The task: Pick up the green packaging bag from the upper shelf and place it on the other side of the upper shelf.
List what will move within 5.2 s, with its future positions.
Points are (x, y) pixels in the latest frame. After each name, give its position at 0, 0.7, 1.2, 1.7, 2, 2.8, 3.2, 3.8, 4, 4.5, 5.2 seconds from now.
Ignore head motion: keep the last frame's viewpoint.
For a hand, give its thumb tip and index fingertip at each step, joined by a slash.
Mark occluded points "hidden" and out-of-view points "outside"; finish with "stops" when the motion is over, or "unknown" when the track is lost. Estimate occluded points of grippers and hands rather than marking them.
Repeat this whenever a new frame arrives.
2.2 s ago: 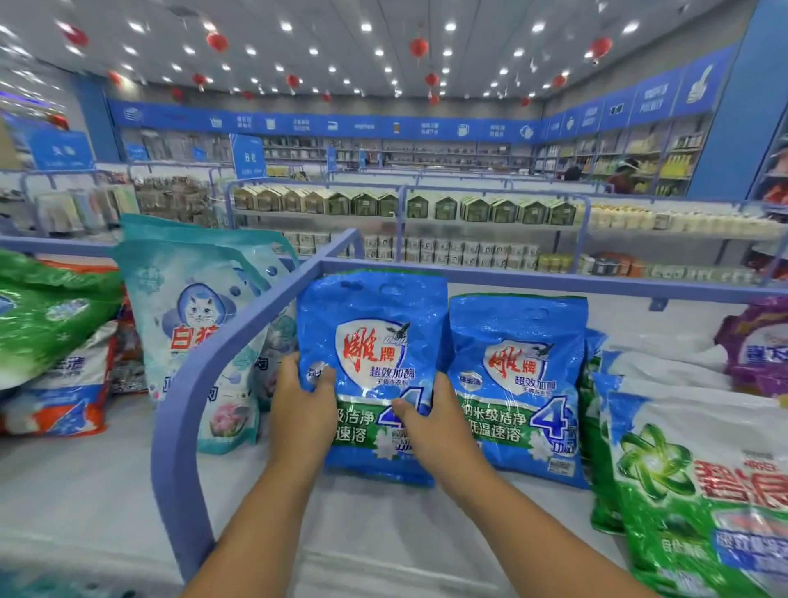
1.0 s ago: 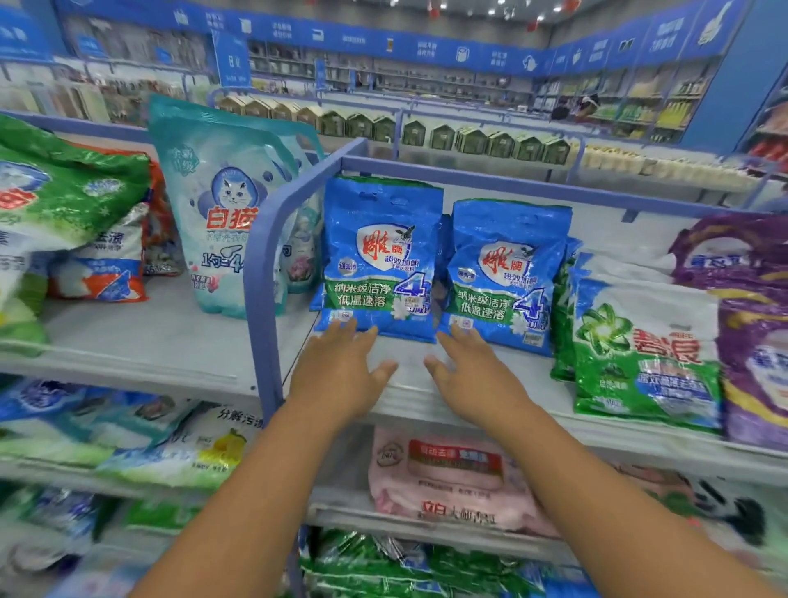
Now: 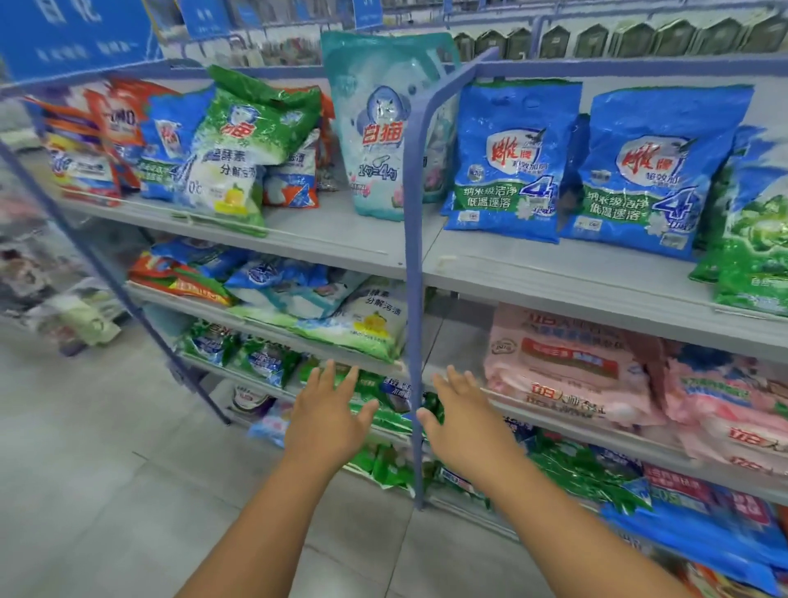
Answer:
blue detergent bag: (277, 279) (277, 279) (277, 279) (264, 289) (273, 303) (247, 311) (239, 303) (206, 297) (197, 297) (197, 312) (309, 473)
blue detergent bag: (199, 256) (199, 256) (199, 256) (199, 256) (199, 256) (199, 256) (191, 260) (184, 272) (182, 269) (161, 298) (262, 369)
left hand: (375, 397)/(352, 361) (247, 310)/(242, 289) (238, 273)/(232, 262) (238, 269)/(242, 271) (245, 268)/(243, 267) (218, 290)/(226, 305) (196, 254)/(207, 268) (174, 276)/(182, 276) (178, 275)/(185, 278) (146, 299)/(158, 298) (237, 366)/(264, 370)
right hand: (419, 405)/(435, 366) (282, 320)/(308, 299) (253, 283)/(270, 293) (254, 274)/(262, 277) (261, 309)/(271, 300) (247, 297)/(261, 298) (237, 287)/(252, 291) (205, 283)/(222, 290) (200, 287)/(213, 288) (204, 304)/(217, 308) (345, 485)/(357, 474)

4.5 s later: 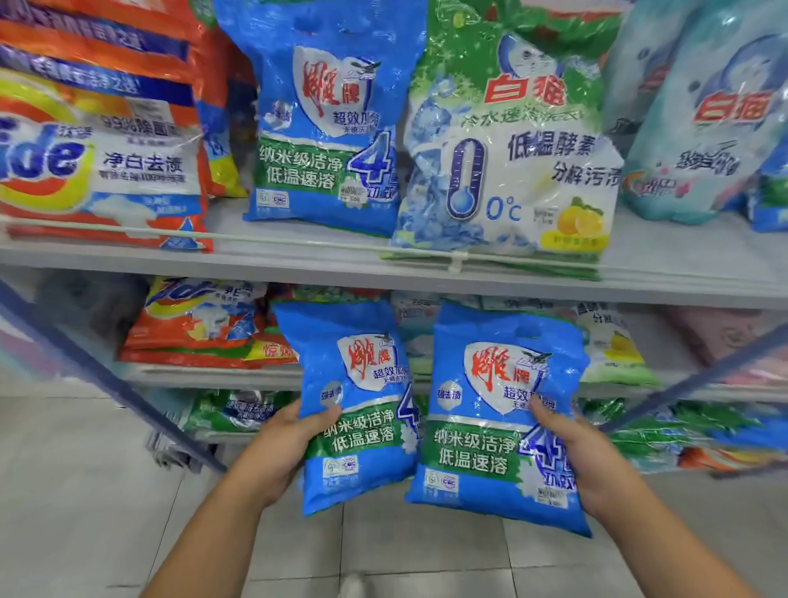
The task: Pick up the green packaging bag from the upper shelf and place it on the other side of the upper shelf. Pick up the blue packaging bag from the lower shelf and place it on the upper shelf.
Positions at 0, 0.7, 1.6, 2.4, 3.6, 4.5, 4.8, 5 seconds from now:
blue detergent bag: (502, 417) outside outside outside outside outside stops
blue detergent bag: (355, 401) (766, 481) outside (752, 198) outside stops
left hand: (341, 413)/(347, 401) outside outside outside outside (691, 463)/(629, 427) (593, 443)/(538, 405) (549, 398)/(503, 366)
right hand: (526, 404)/(511, 398) outside outside outside outside (778, 447)/(731, 385) (658, 422)/(635, 368) (613, 384)/(605, 343)

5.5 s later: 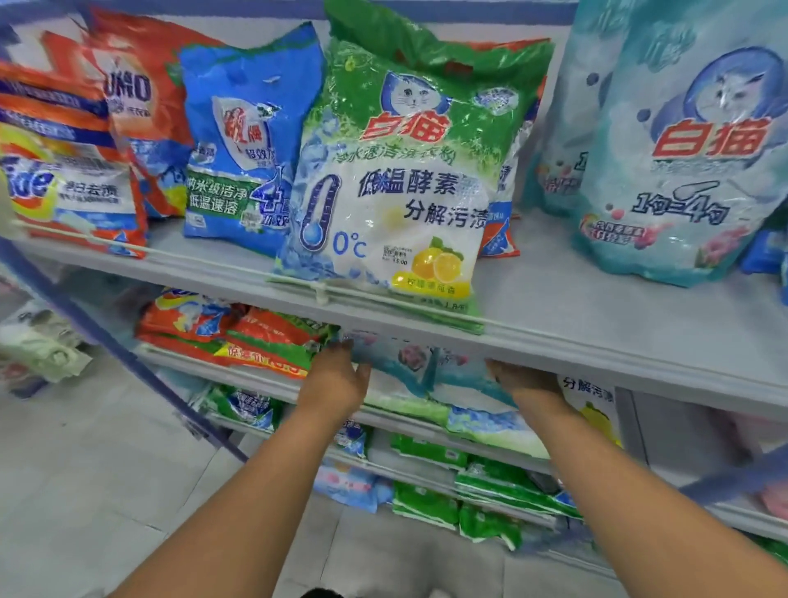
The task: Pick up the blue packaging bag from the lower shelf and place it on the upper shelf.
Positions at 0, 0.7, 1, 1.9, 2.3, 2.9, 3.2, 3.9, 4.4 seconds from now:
light blue cat-logo pouch: (470, 380) (468, 412) (475, 420) (781, 386) (773, 139) (693, 172) (704, 173) (727, 148) (727, 148)
light blue cat-logo pouch: (388, 360) (383, 368) (368, 362) (380, 366) stops
left hand: (364, 361)/(348, 349) (371, 360)/(338, 358) (399, 398)/(372, 400) (699, 403)/(656, 354) (701, 173)/(668, 126) (628, 219)/(581, 201) (643, 227)/(579, 220) (477, 443)/(460, 378) (367, 383)/(354, 350)
right hand: (484, 360)/(492, 370) (462, 408)/(500, 421) (473, 424)/(514, 424) outside/(766, 406) outside (651, 259)/(712, 227) (664, 252)/(712, 232) (503, 465)/(541, 398) (417, 410)/(445, 365)

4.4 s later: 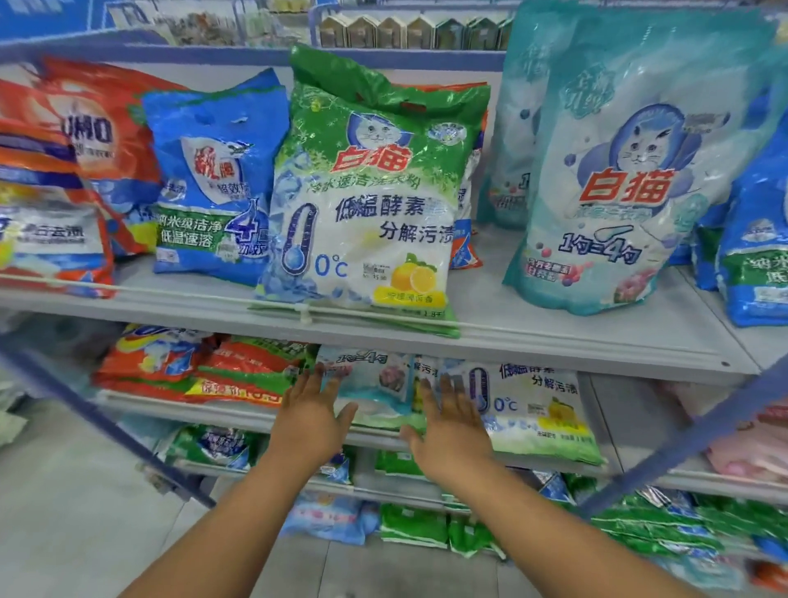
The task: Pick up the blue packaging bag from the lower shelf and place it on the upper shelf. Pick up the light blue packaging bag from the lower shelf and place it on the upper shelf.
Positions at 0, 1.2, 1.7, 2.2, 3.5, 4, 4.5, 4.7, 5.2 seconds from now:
light blue cat-logo pouch: (367, 376) (343, 419) (471, 556) (722, 432) (629, 207) (631, 201) stops
left hand: (352, 401)/(336, 371) (338, 424)/(338, 441) (446, 555)/(424, 536) (604, 469)/(583, 424) (586, 260)/(537, 246) (531, 347)/(514, 293) (347, 262)/(310, 207) (322, 241)/(273, 199) (315, 210)/(286, 186)
right hand: (404, 420)/(425, 374) (363, 442)/(382, 445) (493, 584)/(488, 546) (704, 510)/(704, 460) (666, 276)/(684, 261) (608, 352)/(653, 294) (412, 298)/(464, 244) (369, 211)/(452, 190) (395, 199)/(407, 193)

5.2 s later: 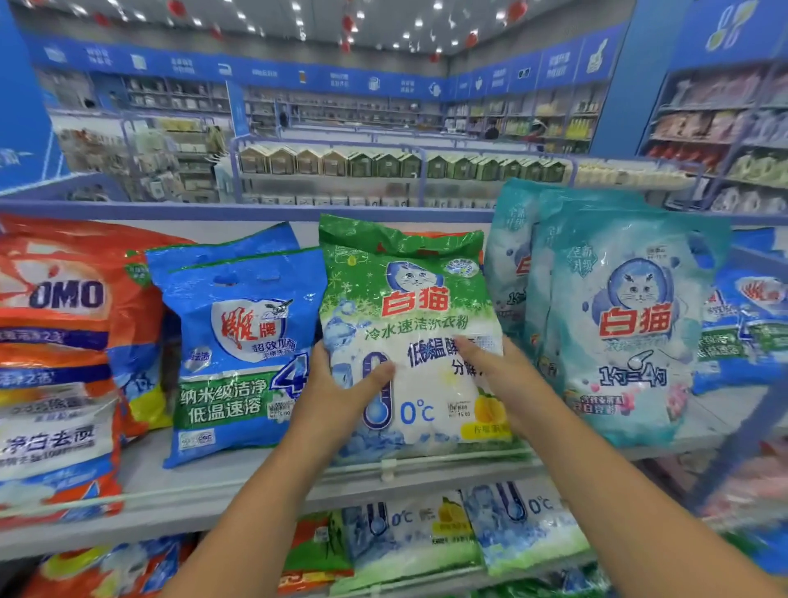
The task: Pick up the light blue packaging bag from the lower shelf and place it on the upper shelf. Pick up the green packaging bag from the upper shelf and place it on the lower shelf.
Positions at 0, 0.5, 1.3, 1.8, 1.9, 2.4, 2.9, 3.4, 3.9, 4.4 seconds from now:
green and white detergent bag: (412, 343) (438, 306) outside outside outside (460, 531) (428, 513) (422, 522) (420, 507) (432, 512)
left hand: (390, 361)/(331, 333) (391, 338)/(323, 283) outside outside outside (431, 494)/(393, 483) (403, 510)/(367, 486) (408, 527)/(385, 490) outside/(266, 596) (112, 594)/(85, 570)
right hand: (454, 339)/(457, 330) (514, 311)/(501, 290) outside outside outside (492, 482)/(489, 471) (447, 483)/(466, 484) (443, 510)/(443, 486) (439, 526)/(446, 490) (242, 559)/(273, 501)

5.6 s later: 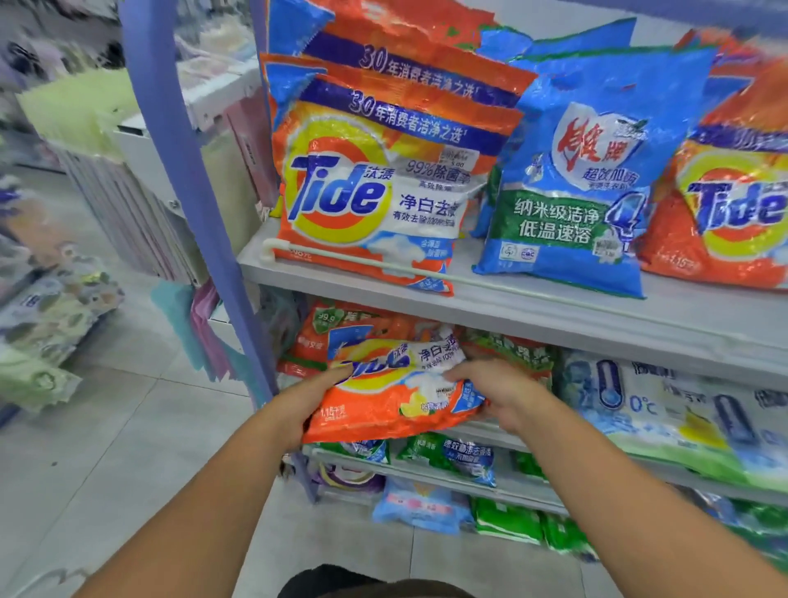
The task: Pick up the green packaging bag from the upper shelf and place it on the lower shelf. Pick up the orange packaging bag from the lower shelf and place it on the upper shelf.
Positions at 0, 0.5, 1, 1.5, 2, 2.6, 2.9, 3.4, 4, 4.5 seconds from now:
orange Tide bag: (392, 385) (487, 461) (701, 554) outside (766, 224) (767, 242) stops
red and green detergent bag: (507, 351) (507, 351) (507, 351) (507, 351) (507, 351) (507, 351) (486, 363) (484, 396) (496, 408) (387, 358)
left hand: (363, 373)/(358, 388) (474, 487)/(423, 461) outside/(659, 565) outside (754, 275)/(717, 222) (491, 396)/(448, 360) (460, 364)/(436, 349) (441, 383)/(431, 383) (476, 400)/(438, 391) (364, 342)/(343, 317)
right hand: (444, 380)/(437, 371) (562, 461)/(549, 434) outside outside outside (548, 404)/(552, 369) (506, 355)/(558, 348) (517, 387)/(512, 393) (518, 397)/(538, 392) (409, 344)/(441, 336)

